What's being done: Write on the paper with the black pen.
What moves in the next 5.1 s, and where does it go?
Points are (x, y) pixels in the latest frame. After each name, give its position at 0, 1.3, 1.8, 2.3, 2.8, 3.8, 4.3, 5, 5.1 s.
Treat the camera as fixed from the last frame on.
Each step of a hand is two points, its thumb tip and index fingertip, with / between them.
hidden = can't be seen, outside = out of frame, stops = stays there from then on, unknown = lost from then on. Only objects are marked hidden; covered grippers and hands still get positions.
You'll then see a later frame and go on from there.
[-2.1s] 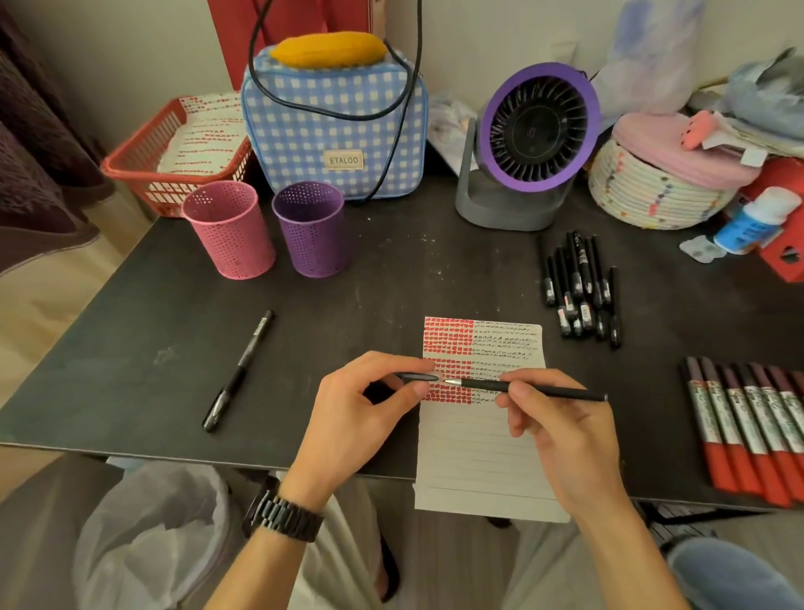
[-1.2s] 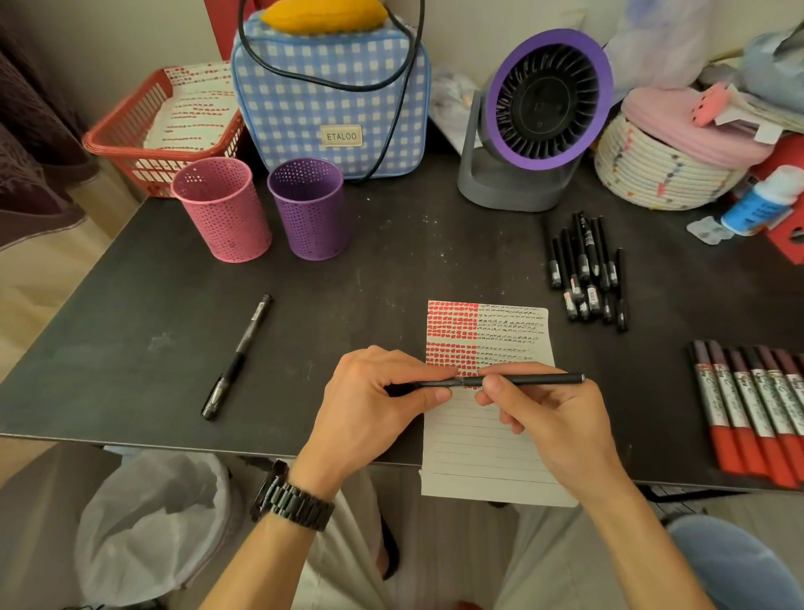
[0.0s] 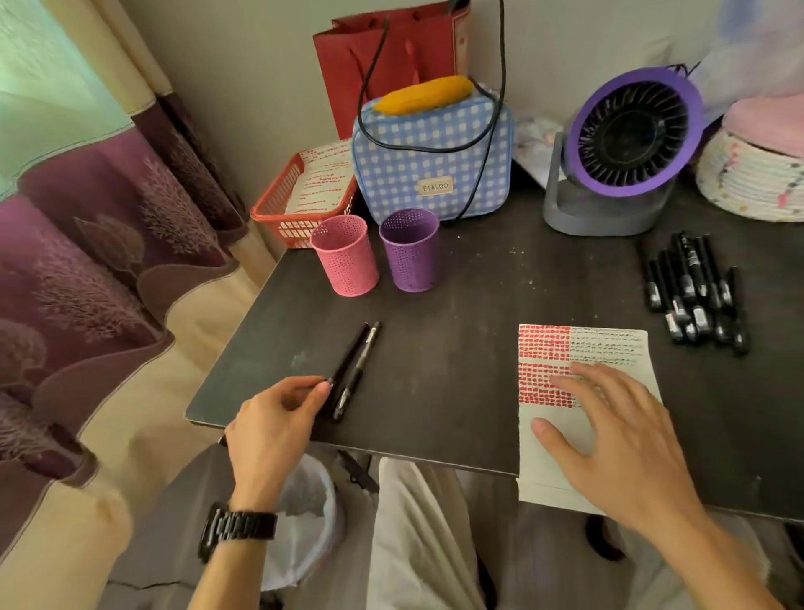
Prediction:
black pen: hidden hidden hidden (645, 253) (688, 393) (754, 403) (677, 374) (670, 388) (669, 388)
left hand: (326, 377)/(325, 380) (524, 368)/(528, 337) (528, 367)/(530, 334) (527, 367)/(529, 335) (526, 367)/(526, 335) (517, 351)/(514, 370) (536, 411)/(533, 365) (543, 410)/(527, 378) (543, 412)/(525, 380)
right hand: (541, 421)/(553, 387) (535, 420)/(543, 373) (627, 273)/(638, 275) (638, 264)/(661, 282) (650, 398)/(652, 394) (715, 386)/(706, 385) (607, 347)/(614, 377) (608, 371)/(620, 399) (608, 374)/(621, 402)

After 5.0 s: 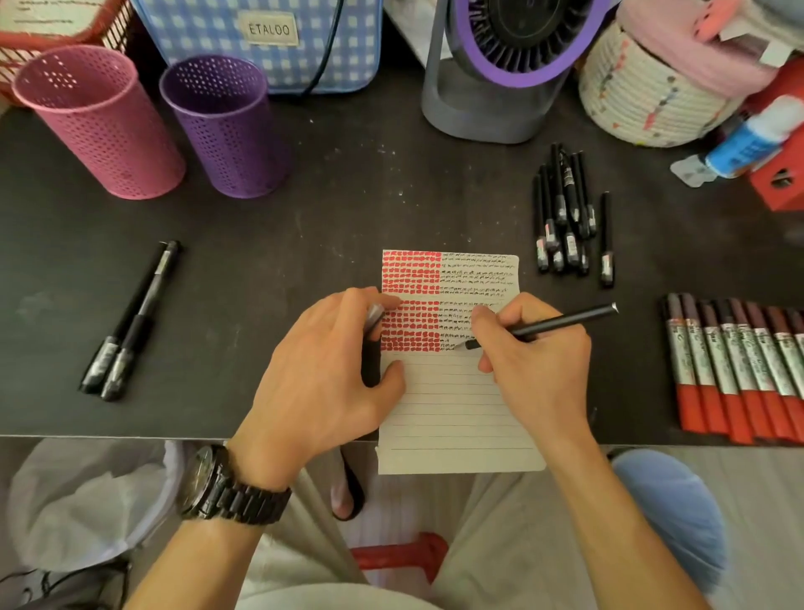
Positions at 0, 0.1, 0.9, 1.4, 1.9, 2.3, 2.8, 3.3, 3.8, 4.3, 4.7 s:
black pen: (536, 327) (536, 327) (538, 327) (581, 324) (591, 360) (586, 439) (600, 486) (557, 480) (537, 478) (434, 425) (106, 299)
left hand: (403, 361)/(387, 320) (403, 362)/(385, 322) (403, 363)/(390, 318) (404, 366)/(381, 339) (369, 320)/(365, 346) (361, 401)/(380, 397) (409, 449)/(411, 421) (441, 476)/(446, 442) (451, 483)/(462, 442) (345, 485)/(359, 458) (60, 385)/(67, 372)
right hand: (478, 308)/(487, 340) (478, 311)/(488, 344) (482, 314)/(493, 345) (530, 273)/(533, 322) (578, 348)/(553, 349) (613, 468)/(540, 408) (623, 524)/(558, 463) (576, 518)/(528, 465) (523, 506)/(493, 466) (394, 482)/(381, 433) (197, 404)/(208, 368)

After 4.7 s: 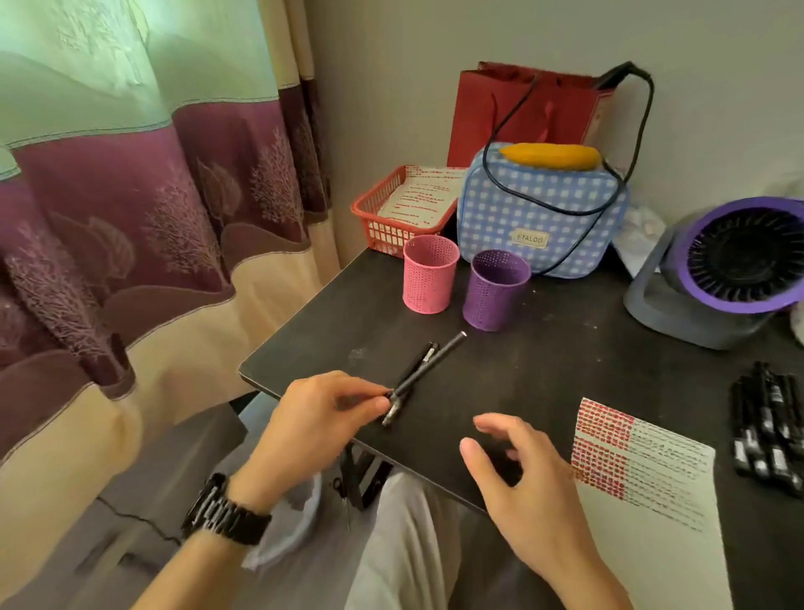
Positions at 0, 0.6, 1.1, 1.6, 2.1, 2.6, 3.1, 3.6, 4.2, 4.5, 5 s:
black pen: (425, 367) (393, 375) stops
black pen: outside outside outside outside outside outside outside outside outside outside (750, 504)
left hand: (391, 405)/(394, 399) (369, 382)/(371, 381) (390, 368)/(391, 363) (591, 438)/(596, 399) (584, 439)/(589, 408) (585, 439)/(588, 407) (587, 438)/(587, 406) (601, 444)/(598, 422) (632, 552)/(592, 566) (571, 452)/(541, 466) (606, 510)/(590, 450)
right hand: (465, 448)/(469, 429) (446, 441)/(459, 408) (441, 440)/(449, 409) (755, 448)/(759, 438) outside outside outside outside/(798, 527) outside (796, 551)/(782, 545) (677, 451)/(678, 483)

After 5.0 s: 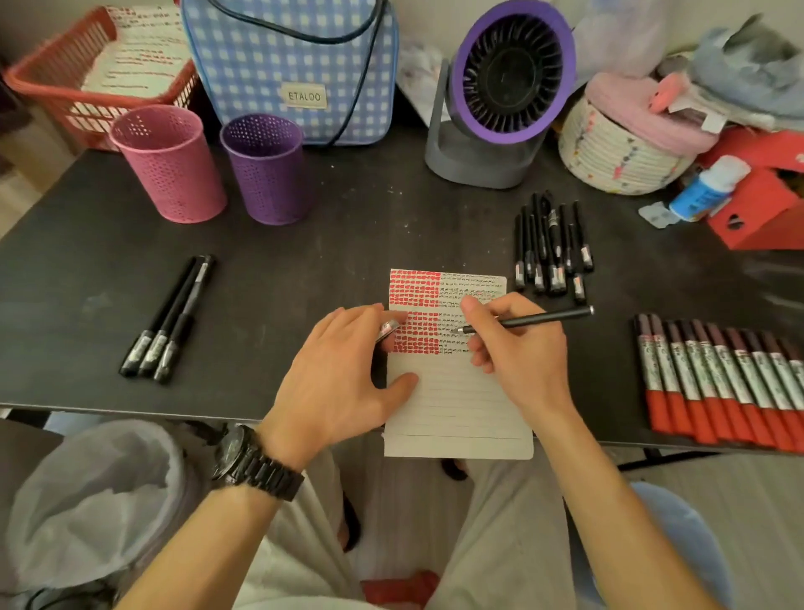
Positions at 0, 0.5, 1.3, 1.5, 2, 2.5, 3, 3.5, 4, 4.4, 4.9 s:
black pen: (525, 319) (521, 316) (522, 316) (524, 316) (542, 312) (611, 305) (657, 356) (717, 432) (709, 425) (632, 417) (630, 422)
left hand: (417, 372)/(402, 320) (415, 362)/(400, 319) (412, 362)/(399, 319) (412, 362)/(400, 318) (410, 365)/(398, 320) (424, 355)/(408, 326) (396, 320)/(415, 313) (429, 344)/(448, 317) (441, 367)/(466, 338) (454, 378)/(475, 338) (472, 393)/(486, 359)
right hand: (468, 294)/(474, 322) (476, 319)/(486, 342) (474, 323)/(486, 347) (475, 323)/(485, 346) (487, 307)/(497, 337) (553, 274)/(530, 305) (538, 321)/(529, 329) (552, 382)/(552, 370) (568, 385)/(542, 370) (556, 388)/(526, 374) (535, 390)/(511, 377)

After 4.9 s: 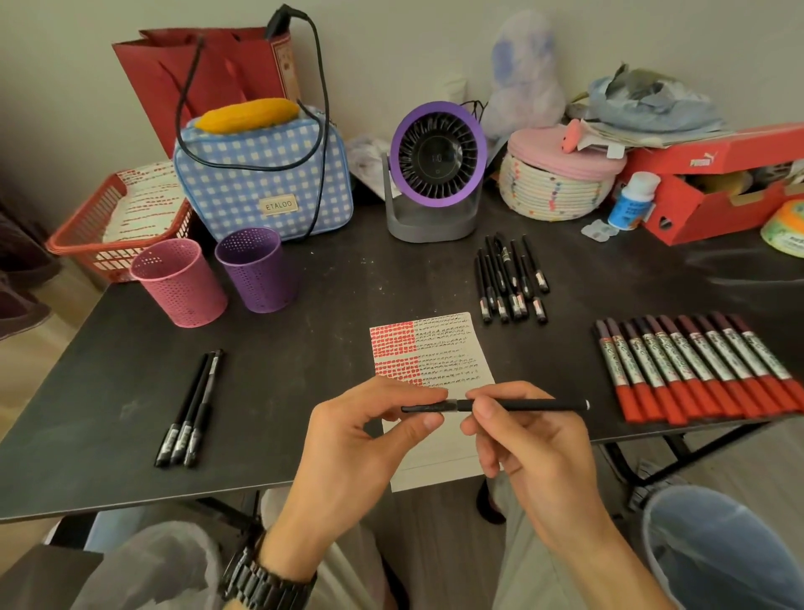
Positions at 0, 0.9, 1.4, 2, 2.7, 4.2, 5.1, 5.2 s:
black pen: (496, 405) (268, 367) (172, 400) (173, 408) hidden (170, 406) stops
black pen: (481, 289) (481, 289) (481, 289) (481, 289) (481, 289) (476, 271) (441, 304) (436, 322)
left hand: (436, 417)/(442, 386) (233, 412)/(237, 405) (140, 426)/(141, 426) (146, 425)/(151, 428) (250, 390)/(256, 370) (471, 290)/(460, 279) (406, 307)/(437, 347) (398, 331)/(438, 355)
right hand: (480, 402)/(464, 397) (325, 422)/(320, 394) (247, 410)/(266, 356) (250, 411)/(268, 358) (385, 343)/(374, 335) (514, 370)/(509, 346) (509, 367)/(509, 346) (513, 358)/(513, 344)

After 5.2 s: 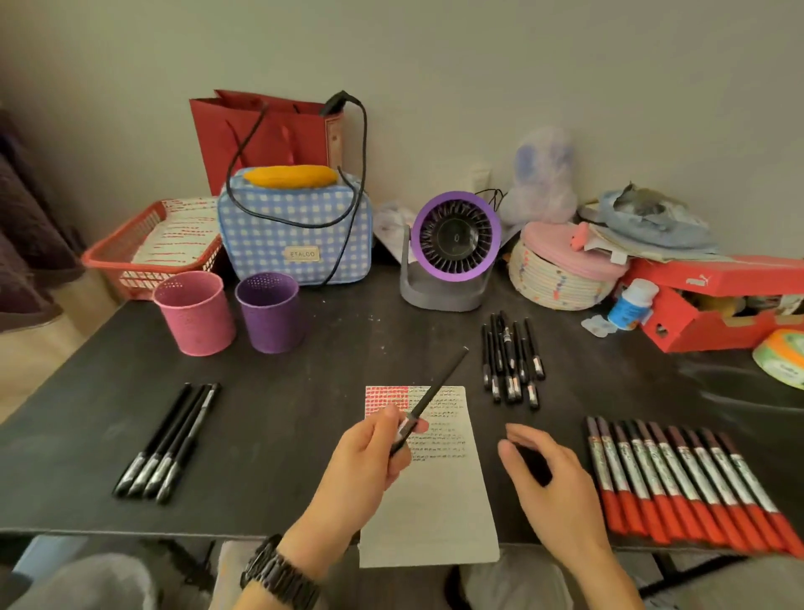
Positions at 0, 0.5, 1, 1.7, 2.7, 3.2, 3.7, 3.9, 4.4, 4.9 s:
black pen: (430, 397) (459, 477) (495, 503) (479, 419) (473, 425) (474, 424) (499, 421) (505, 422) (498, 458) (472, 461)
left hand: (392, 401)/(427, 431) (417, 457)/(421, 527) (416, 498)/(399, 552) (399, 487)/(381, 434) (397, 485)/(377, 436) (398, 483)/(378, 432) (399, 487)/(380, 442) (400, 485)/(382, 442) (375, 457)/(379, 417) (388, 469)/(391, 453)
right hand: (500, 446)/(502, 430) (447, 464)/(443, 473) (470, 474)/(466, 515) (437, 402)/(451, 436) (438, 426)/(450, 449) (440, 429)/(453, 448) (462, 400)/(470, 434) (473, 391)/(473, 418) (474, 443)/(474, 453) (468, 454)/(463, 455)

